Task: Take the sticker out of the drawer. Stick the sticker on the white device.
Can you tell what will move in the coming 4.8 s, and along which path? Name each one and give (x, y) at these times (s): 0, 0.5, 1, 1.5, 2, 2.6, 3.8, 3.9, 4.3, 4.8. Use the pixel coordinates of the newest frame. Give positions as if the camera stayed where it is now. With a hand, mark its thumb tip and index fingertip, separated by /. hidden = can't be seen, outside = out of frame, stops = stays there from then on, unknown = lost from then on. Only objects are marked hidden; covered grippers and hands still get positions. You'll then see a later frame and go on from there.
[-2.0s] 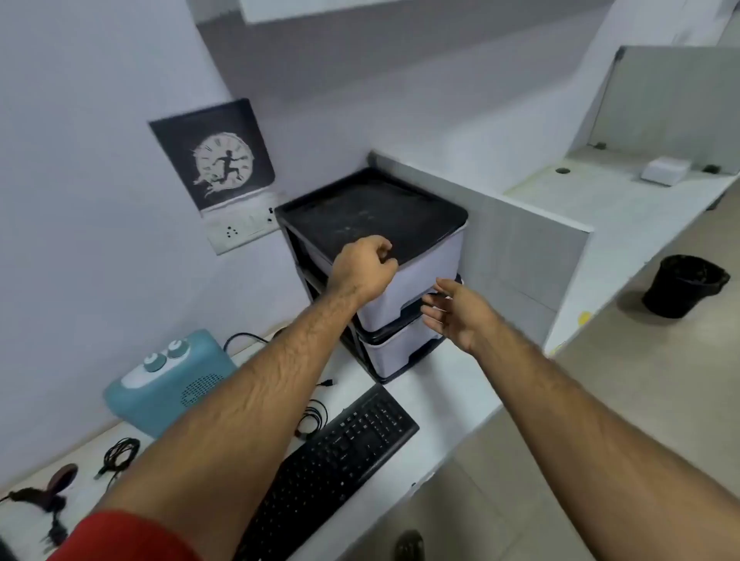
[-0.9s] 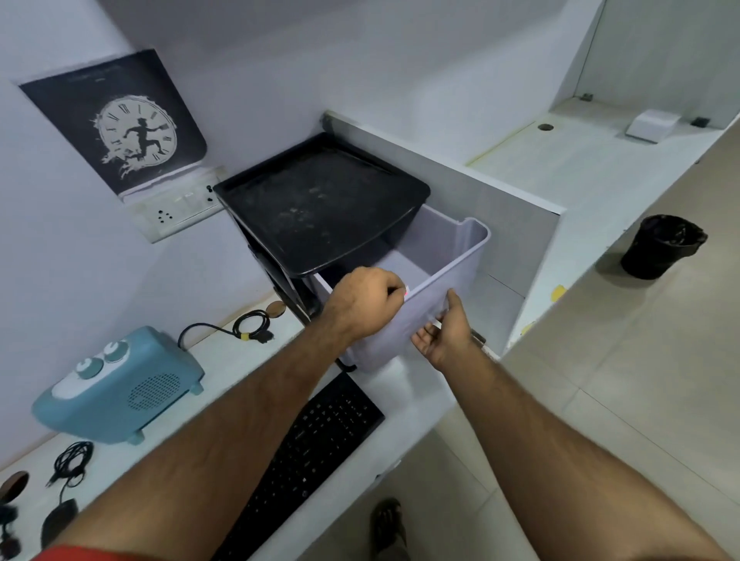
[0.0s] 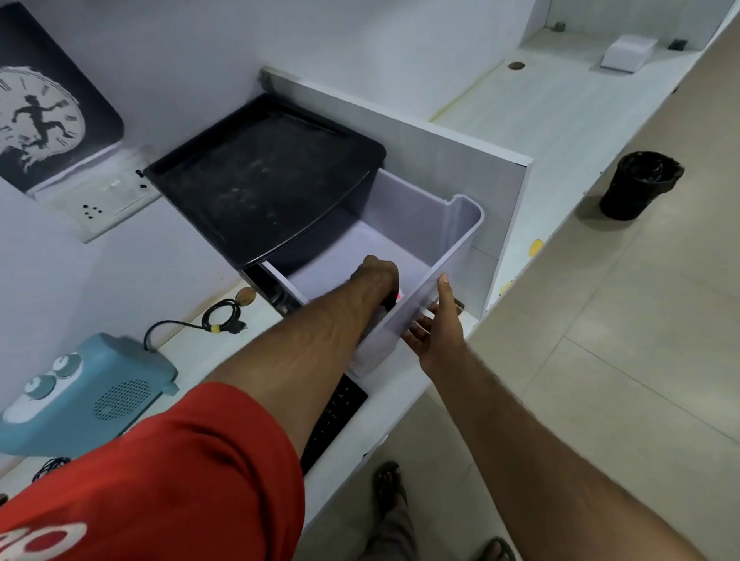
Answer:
lavender plastic drawer: (379, 264) (382, 260) (369, 263) (317, 240) (319, 245) (319, 245) hidden hidden hidden hidden
sheet of pink stickers: (398, 297) (390, 284) (336, 218) (269, 193) (231, 256) outside outside outside outside outside
left hand: (393, 303)/(381, 291) (383, 272)/(379, 263) (316, 210)/(328, 210) (249, 189)/(255, 180) (211, 254)/(207, 244) outside outside outside outside outside
right hand: (441, 278)/(412, 297) (436, 273)/(411, 294) (399, 270)/(405, 273) (328, 245)/(343, 235) (310, 272)/(304, 273) outside outside outside outside outside

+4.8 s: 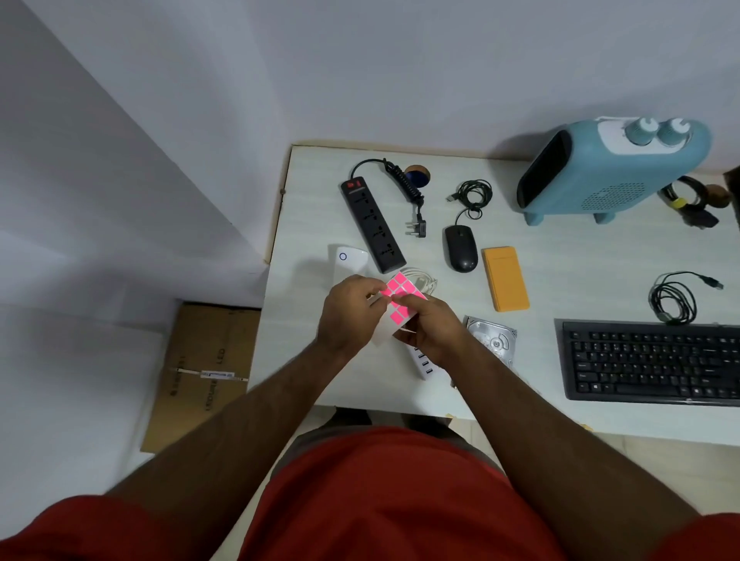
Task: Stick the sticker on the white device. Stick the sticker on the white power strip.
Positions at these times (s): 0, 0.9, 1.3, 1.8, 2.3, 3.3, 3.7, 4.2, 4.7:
sheet of pink stickers: (400, 301) (403, 302) (388, 283) (378, 283) (379, 281) (378, 281) (368, 279) (370, 288) (431, 318)
small pink sticker: hidden (371, 296) (358, 285) (346, 274) (345, 271) (347, 271) (339, 269) (334, 273) (334, 273)
left hand: (385, 292)/(383, 284) (365, 296)/(367, 300) (340, 279)/(340, 280) (348, 280)/(349, 280) (354, 277)/(344, 272) (368, 288)/(349, 273) (354, 278)/(334, 271) (334, 289)/(334, 280) (428, 324)/(421, 321)
right hand: (393, 300)/(390, 296) (398, 300)/(398, 297) (388, 275)/(387, 276) (374, 277)/(372, 273) (373, 273)/(370, 271) (371, 273)/(368, 271) (362, 273)/(360, 272) (366, 284)/(365, 282) (435, 322)/(427, 322)

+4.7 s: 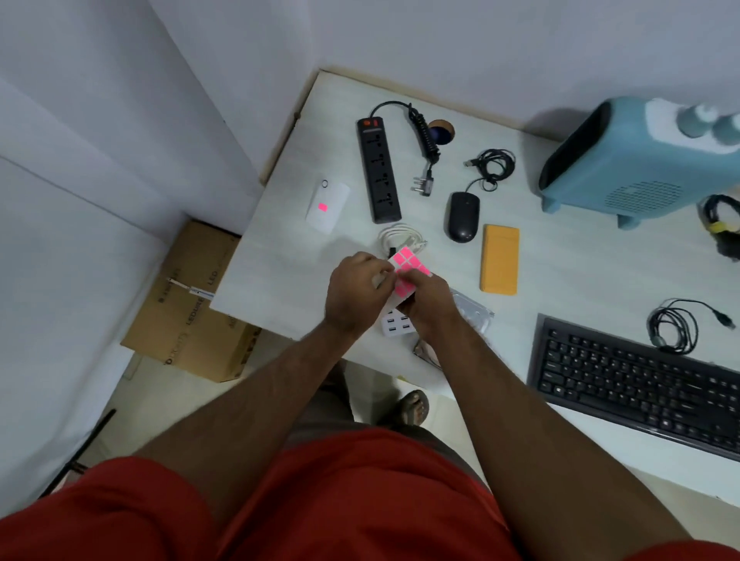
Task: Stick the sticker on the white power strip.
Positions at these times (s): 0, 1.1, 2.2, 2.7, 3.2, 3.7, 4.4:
sheet of pink stickers: (405, 273) (427, 300) (442, 328) stops
white USB power strip: (397, 317) (397, 317) (397, 317) (397, 317) (383, 284) (392, 282) (398, 282)
left hand: (395, 274)/(391, 271) (426, 297)/(419, 297) (437, 308)/(434, 311) (393, 298)/(392, 304) (357, 280)/(360, 285) (373, 264)/(374, 270) (390, 290)/(387, 293)
right hand: (406, 277)/(397, 274) (431, 301)/(422, 302) (459, 323)/(465, 318) (417, 308)/(423, 297) (376, 300)/(402, 265) (406, 279)/(390, 269) (412, 281)/(393, 268)

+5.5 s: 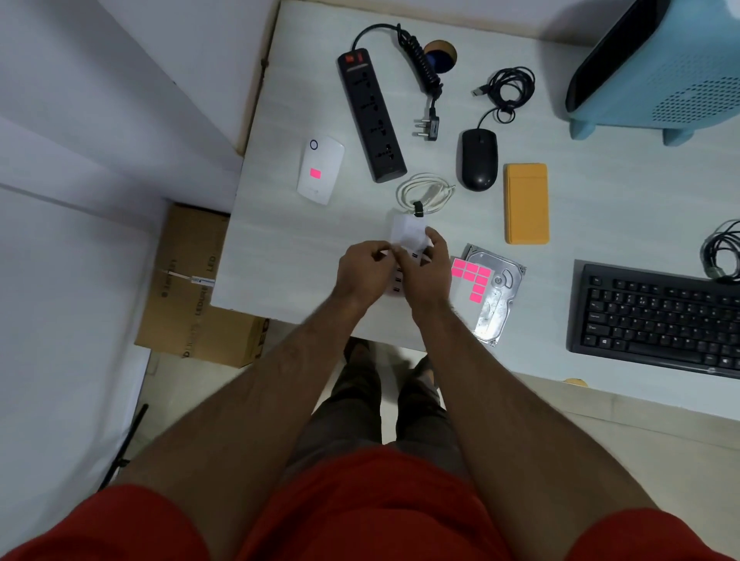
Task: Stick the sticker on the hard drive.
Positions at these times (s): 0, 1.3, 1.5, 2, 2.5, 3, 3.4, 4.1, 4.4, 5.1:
sheet of pink stickers: (467, 289) (467, 284) (466, 282) (482, 304) (495, 327) (544, 309) (560, 294) (543, 280) (538, 279) (536, 310)
left hand: (391, 252)/(395, 251) (467, 293)/(456, 278) (463, 293)/(462, 275) (469, 306)/(477, 288) (485, 355)/(485, 344) (537, 342)/(530, 324) (560, 319)/(552, 308) (544, 298)/(534, 298) (540, 298)/(528, 304) (489, 315)/(485, 318)
right hand: (399, 248)/(419, 232) (493, 302)/(499, 284) (492, 297)/(490, 286) (498, 325)/(498, 328) (497, 356)/(497, 360) (541, 335)/(541, 336) (556, 319)/(567, 331) (540, 306)/(530, 304) (536, 306)/(525, 302) (557, 318)/(546, 338)

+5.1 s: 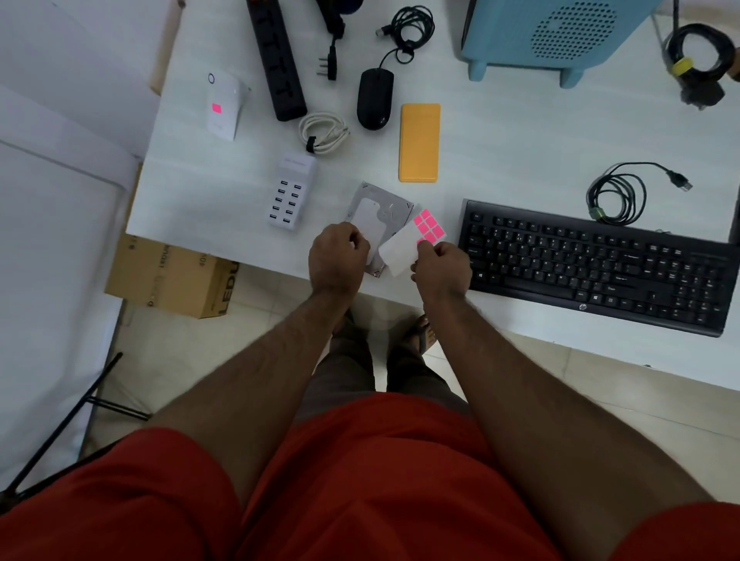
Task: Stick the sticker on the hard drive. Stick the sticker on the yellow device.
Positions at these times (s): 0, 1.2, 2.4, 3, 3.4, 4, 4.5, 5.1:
sheet of pink stickers: (412, 241) (404, 250) (363, 126) (335, 102) (353, 111) (361, 73) stops
yellow power bank: (420, 142) (420, 142) (420, 142) (420, 142) (420, 142) (419, 135) (431, 129) (449, 114)
left hand: (357, 239)/(356, 244) (358, 257)/(356, 240) (391, 181)/(394, 184) (378, 175)/(377, 183) (374, 173)/(374, 178) (384, 147)/(383, 152) (393, 127)/(394, 136) (431, 119)/(431, 125)
right hand: (420, 244)/(414, 264) (414, 251)/(410, 267) (401, 187)/(386, 193) (390, 183)/(379, 189) (386, 200)/(385, 209) (397, 158)/(430, 145) (429, 133)/(433, 138) (465, 128)/(438, 118)

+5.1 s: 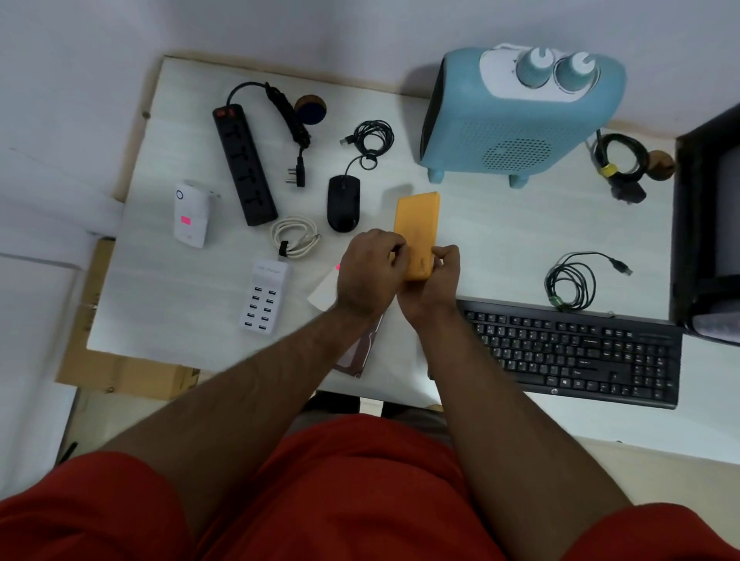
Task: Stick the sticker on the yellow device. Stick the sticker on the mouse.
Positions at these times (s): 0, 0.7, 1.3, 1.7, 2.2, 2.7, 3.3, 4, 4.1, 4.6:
sheet of pink stickers: (328, 287) (328, 287) (357, 275) (346, 270) (340, 270) (309, 256) (297, 260) (319, 235) (321, 232) (317, 254)
yellow power bank: (416, 235) (420, 232) (404, 237) (393, 242) stops
left hand: (401, 247)/(401, 249) (402, 261)/(408, 253) (349, 275)/(355, 268) (336, 278)/(338, 272) (342, 287)/(341, 282) (335, 274)/(333, 267) (328, 257)/(332, 256) (340, 247)/(341, 250) (338, 245)/(341, 249) (322, 241)/(323, 245)
right hand: (432, 247)/(407, 243) (434, 245)/(399, 235) (399, 249)/(405, 246) (381, 264)/(401, 241) (362, 277)/(362, 286) (345, 273)/(339, 276) (340, 255)/(330, 261) (350, 255)/(339, 259) (350, 253)/(339, 257) (346, 262)/(345, 276)

